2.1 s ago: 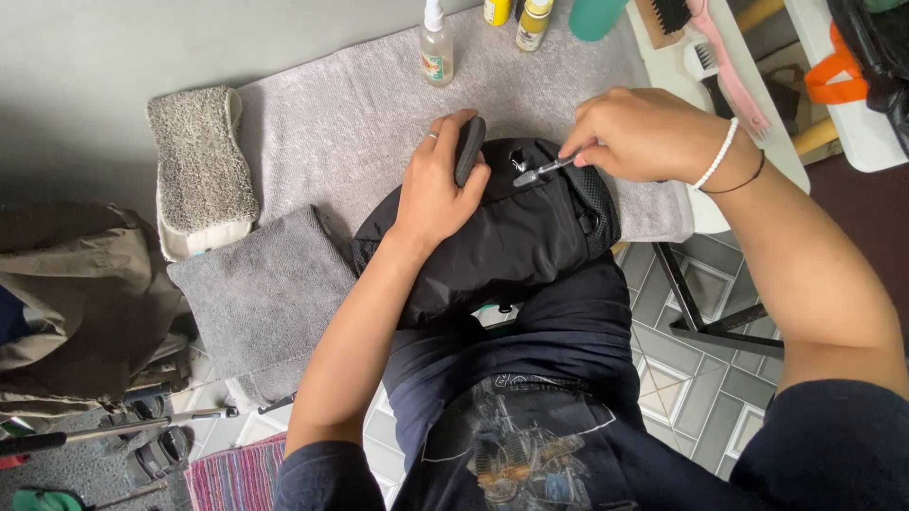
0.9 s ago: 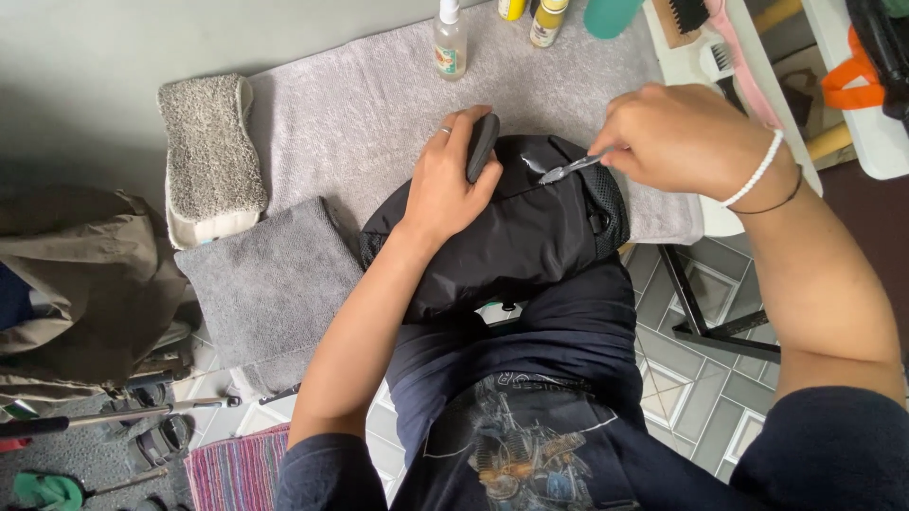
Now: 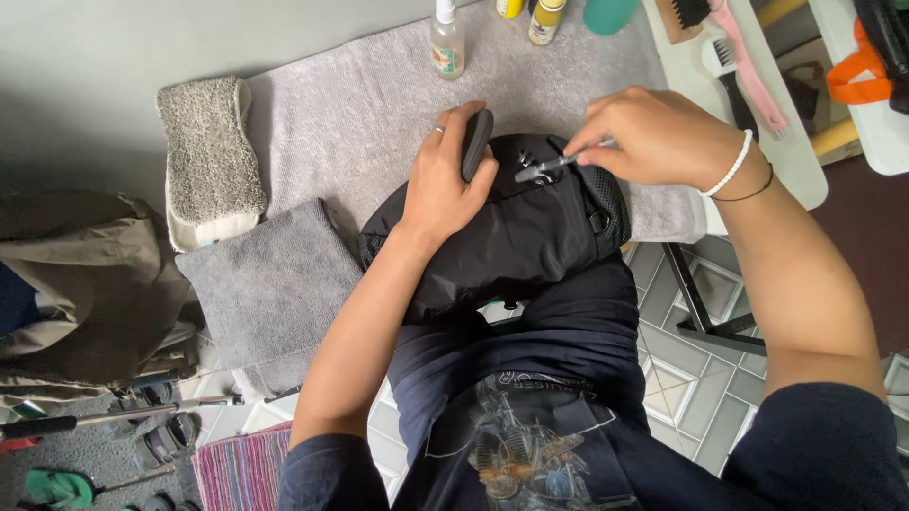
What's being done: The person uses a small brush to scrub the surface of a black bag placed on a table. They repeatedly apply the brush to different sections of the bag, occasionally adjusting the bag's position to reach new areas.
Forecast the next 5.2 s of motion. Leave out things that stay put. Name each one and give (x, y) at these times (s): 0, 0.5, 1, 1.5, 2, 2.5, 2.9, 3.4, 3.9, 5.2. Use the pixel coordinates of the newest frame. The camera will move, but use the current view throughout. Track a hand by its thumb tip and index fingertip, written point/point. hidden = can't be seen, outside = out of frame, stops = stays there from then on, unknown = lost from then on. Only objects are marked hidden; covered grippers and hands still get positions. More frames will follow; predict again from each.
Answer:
clear-handled toothbrush: (571, 159) (591, 125) (587, 141) (588, 140) (577, 127) (569, 138) (567, 139) (574, 149) (601, 129) (588, 129)
round dark gray sponge pad: (476, 143) (476, 144) (476, 145) (477, 144) (476, 143) (476, 143) (475, 144) (477, 143) (505, 147) (520, 155)
left hand: (483, 155)/(485, 108) (485, 157)/(484, 108) (485, 155)/(484, 109) (485, 156)/(484, 108) (484, 156)/(483, 109) (484, 152)/(486, 104) (488, 151)/(486, 105) (486, 150)/(487, 104) (505, 156)/(512, 120) (510, 180)/(538, 150)
right hand: (584, 158)/(571, 158) (610, 124)/(594, 120) (604, 139)/(590, 140) (607, 140)/(593, 141) (593, 129)/(580, 124) (581, 139)/(567, 134) (581, 139)/(564, 134) (588, 151)/(573, 145) (577, 167)/(589, 152) (574, 161)/(591, 175)

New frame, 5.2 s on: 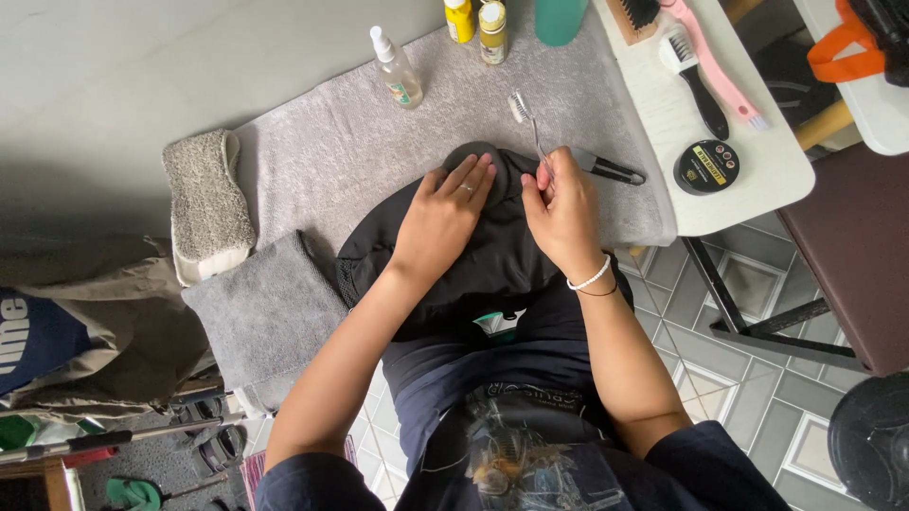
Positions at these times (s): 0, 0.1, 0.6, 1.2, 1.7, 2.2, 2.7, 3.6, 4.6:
black fabric bag: (472, 244) (470, 243) (465, 245) (463, 249) (449, 247) (444, 251) (447, 255) (468, 294) (449, 259)
clear-handled toothbrush: (537, 142) (539, 140) (539, 143) (541, 141) (570, 145) (542, 178) (582, 173) (660, 223) (506, 128)
round dark gray sponge pad: (476, 173) (458, 179) (479, 196) (403, 239) (326, 282) (432, 346) (499, 269) (451, 404) (458, 343)
left hand: (470, 198)/(492, 167) (454, 202)/(473, 173) (489, 217)/(503, 196) (386, 230)/(385, 242) (306, 282)/(322, 262) (430, 285)/(444, 281) (514, 211)/(495, 227) (474, 324)/(484, 334) (456, 276)/(458, 275)
right hand: (529, 174)/(544, 187) (528, 174)/(543, 186) (526, 177)/(543, 189) (529, 174)/(546, 189) (548, 169)/(559, 191) (518, 215)/(531, 231) (547, 211)/(562, 220) (563, 290)/(628, 290) (492, 181)/(514, 188)

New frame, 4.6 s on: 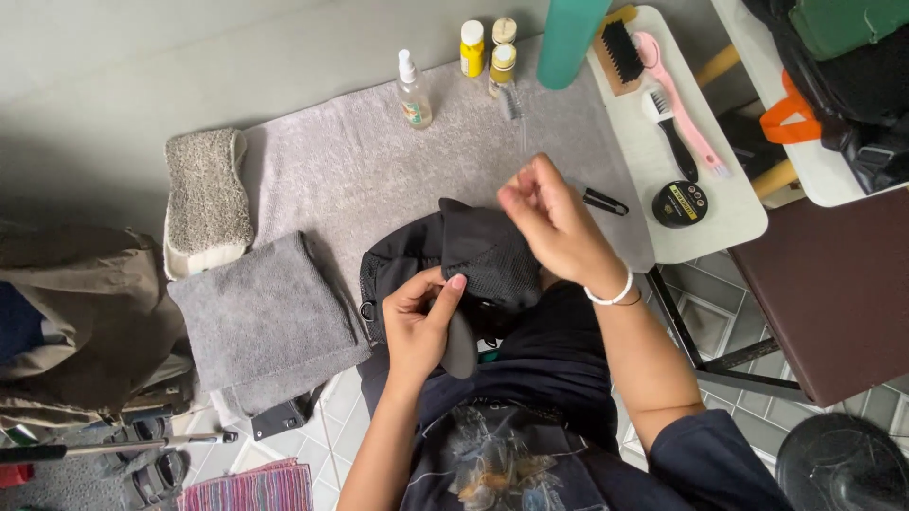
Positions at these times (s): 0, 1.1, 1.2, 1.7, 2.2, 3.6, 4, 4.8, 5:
clear-handled toothbrush: (521, 146) hidden hidden (533, 243) (527, 252) (530, 259) (527, 252) (534, 224) (533, 218)
right hand: (504, 192)/(523, 201) outside/(689, 12) (637, 23)/(657, 56) (557, 245)/(529, 232) (549, 250)/(525, 243) (547, 258)/(524, 252) (558, 238)/(524, 248) (568, 198)/(527, 218) (559, 202)/(525, 213)

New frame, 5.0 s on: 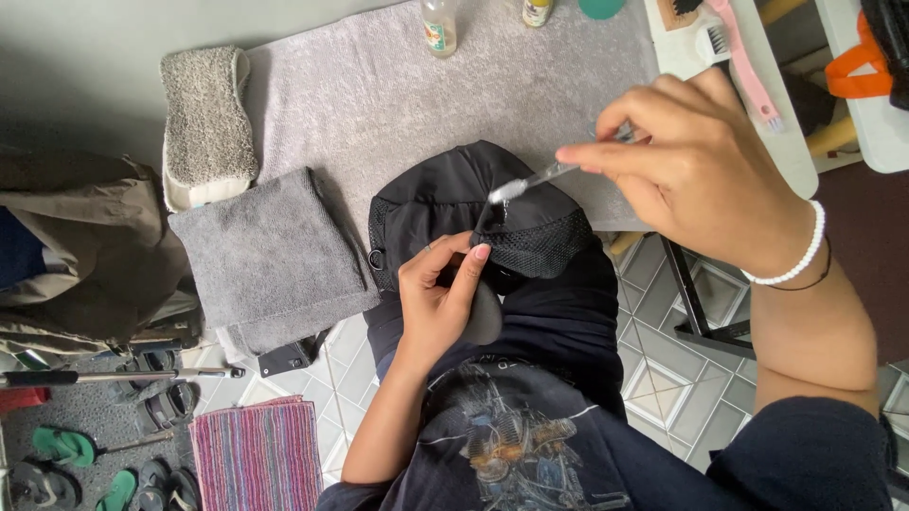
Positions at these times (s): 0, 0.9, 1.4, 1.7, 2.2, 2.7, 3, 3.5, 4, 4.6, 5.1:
clear-handled toothbrush: (570, 163) (576, 174) (633, 103) (612, 137) (572, 217) (570, 212) (573, 231) hidden hidden (604, 198) (617, 197)
right hand: (602, 146)/(562, 157) (606, 159)/(569, 168) (671, 88)/(639, 88) (636, 128)/(616, 114) (617, 203)/(579, 205) (606, 207)/(574, 209) (596, 226)/(581, 219) unknown

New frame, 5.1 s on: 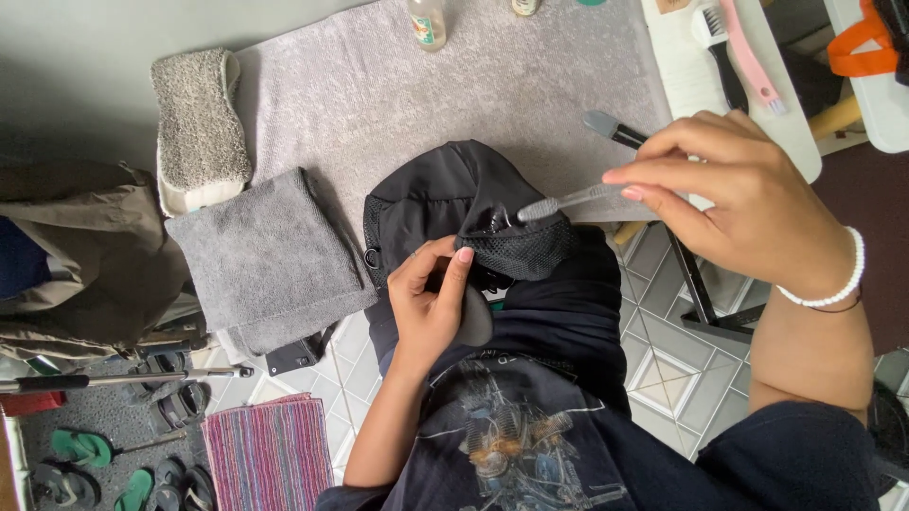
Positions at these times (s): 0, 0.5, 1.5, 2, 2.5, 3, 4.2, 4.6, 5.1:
clear-handled toothbrush: (605, 189) (599, 172) (568, 155) (560, 151) (549, 189) (547, 179) (542, 216) (560, 229) (576, 229)
right hand: (627, 193)/(605, 183) (620, 179)/(598, 169) (582, 162)/(560, 154) (573, 160)/(553, 154) (567, 171)/(547, 166) (565, 172)/(545, 165) (557, 215)/(551, 211) (595, 216)/(564, 225) (607, 217)/(588, 227)

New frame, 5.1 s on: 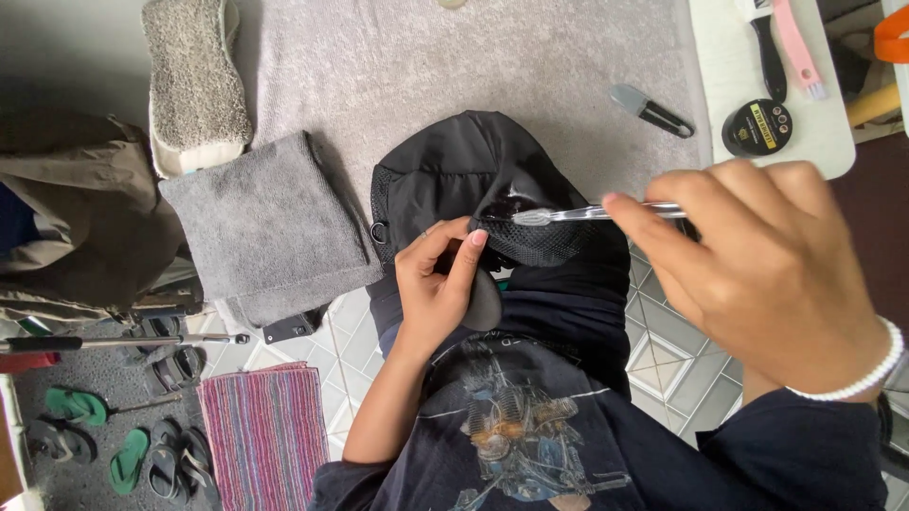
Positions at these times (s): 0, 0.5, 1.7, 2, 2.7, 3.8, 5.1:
clear-handled toothbrush: (605, 212) (639, 207) (631, 190) (632, 195) (635, 183) (578, 207) (572, 194)
right hand: (640, 200)/(619, 210) (665, 203)/(651, 200) (644, 186)/(633, 174) (640, 187)/(632, 174) (649, 182)/(640, 169) (589, 200)/(587, 207) (590, 182)/(580, 183)

